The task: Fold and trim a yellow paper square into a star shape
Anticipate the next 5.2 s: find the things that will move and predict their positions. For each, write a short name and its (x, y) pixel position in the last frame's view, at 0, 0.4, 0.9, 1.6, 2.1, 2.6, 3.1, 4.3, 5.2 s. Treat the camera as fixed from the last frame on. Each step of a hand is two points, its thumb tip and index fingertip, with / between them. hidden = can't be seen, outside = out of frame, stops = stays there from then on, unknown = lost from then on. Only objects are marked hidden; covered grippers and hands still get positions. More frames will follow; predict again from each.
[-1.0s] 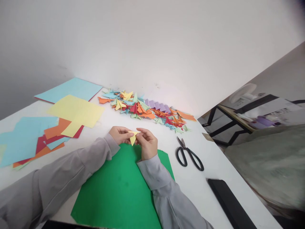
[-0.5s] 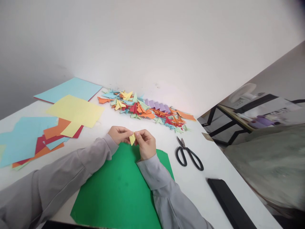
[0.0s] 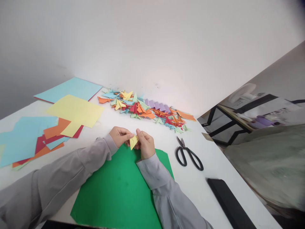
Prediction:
small folded yellow paper: (133, 141) (133, 143) (134, 143) (136, 147) (135, 145) (135, 140) (131, 137) (131, 133) (132, 137)
left hand: (137, 137)/(134, 138) (135, 136)/(134, 139) (135, 136)/(134, 140) (136, 140)/(135, 145) (137, 138)/(133, 143) (135, 129)/(130, 139) (134, 133)/(132, 131) (136, 134)/(131, 131) (133, 133)/(133, 132)
right hand: (137, 130)/(137, 141) (136, 131)/(137, 142) (136, 131)/(136, 143) (137, 131)/(132, 146) (137, 131)/(139, 147) (139, 129)/(136, 142) (134, 134)/(136, 142) (136, 131)/(136, 132) (133, 133)/(134, 132)

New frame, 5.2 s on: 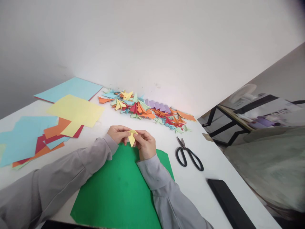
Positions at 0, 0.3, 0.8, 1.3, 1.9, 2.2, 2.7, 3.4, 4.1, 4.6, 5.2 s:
right hand: (134, 134)/(135, 132) (133, 134)/(135, 132) (133, 134)/(135, 133) (134, 132)/(135, 134) (133, 135)/(134, 138) (133, 134)/(135, 137) (134, 134)/(135, 137) (135, 135)/(135, 133) (137, 131)/(136, 135) (136, 131)/(135, 136) (137, 132)/(136, 138)

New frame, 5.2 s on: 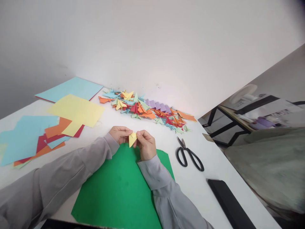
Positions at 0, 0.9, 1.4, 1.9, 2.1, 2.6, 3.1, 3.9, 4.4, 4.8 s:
left hand: (135, 132)/(133, 135) (134, 132)/(134, 131) (133, 127)/(129, 131) (133, 127)/(127, 132) (134, 128)/(129, 132) (135, 131)/(132, 132) (134, 131)/(134, 131) (135, 137)/(128, 136) (130, 136)/(134, 133) (130, 135)/(133, 133)

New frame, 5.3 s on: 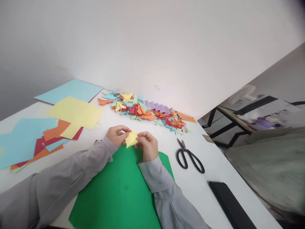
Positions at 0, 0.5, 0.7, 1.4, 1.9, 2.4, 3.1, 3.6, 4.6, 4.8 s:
right hand: (137, 138)/(139, 136) (136, 137)/(135, 135) (135, 138)/(135, 137) (135, 136)/(135, 135) (135, 135)/(135, 134) (138, 132)/(137, 133) (131, 139)/(136, 126) (133, 139)/(135, 129) (135, 138)/(136, 137) (133, 138)/(134, 134)

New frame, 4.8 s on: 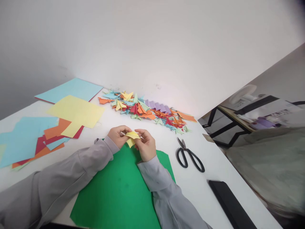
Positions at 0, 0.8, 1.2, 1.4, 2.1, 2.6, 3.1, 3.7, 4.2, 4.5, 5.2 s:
left hand: (132, 135)/(133, 134) (129, 133)/(132, 128) (129, 133)/(131, 128) (129, 133)/(131, 128) (130, 133)/(131, 130) (131, 133)/(130, 132) (131, 134)/(131, 134) (131, 134)/(132, 135) (132, 129)/(133, 135) (133, 129)/(133, 131) (135, 129)/(133, 135)
right hand: (134, 137)/(135, 133) (135, 137)/(135, 131) (136, 135)/(135, 132) (136, 134)/(135, 131) (136, 134)/(135, 131) (132, 135)/(133, 135) (137, 131)/(135, 139) (135, 133)/(133, 133) stops

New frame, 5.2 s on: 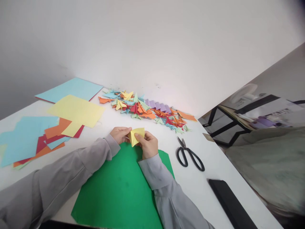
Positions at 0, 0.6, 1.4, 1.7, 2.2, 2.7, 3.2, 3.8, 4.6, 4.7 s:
small folded yellow paper: (136, 136) (136, 136) (136, 135) (134, 137) (134, 139) (134, 138) (135, 138) (133, 141) stops
left hand: (135, 128)/(133, 134) (136, 131)/(133, 134) (136, 136)/(133, 133) (135, 135)/(133, 133) (133, 135)/(134, 134) (133, 135)/(135, 134) (134, 135)/(131, 135) (134, 135)/(135, 135) (138, 140)/(139, 134) (137, 140)/(141, 134)
right hand: (135, 134)/(136, 133) (135, 133)/(136, 133) (134, 133)/(136, 132) (133, 135)/(136, 132) (134, 135)/(137, 133) (135, 136)/(136, 133) (134, 136)/(136, 132) (131, 136)/(133, 134) (131, 139)/(133, 134) (132, 139)/(133, 134)

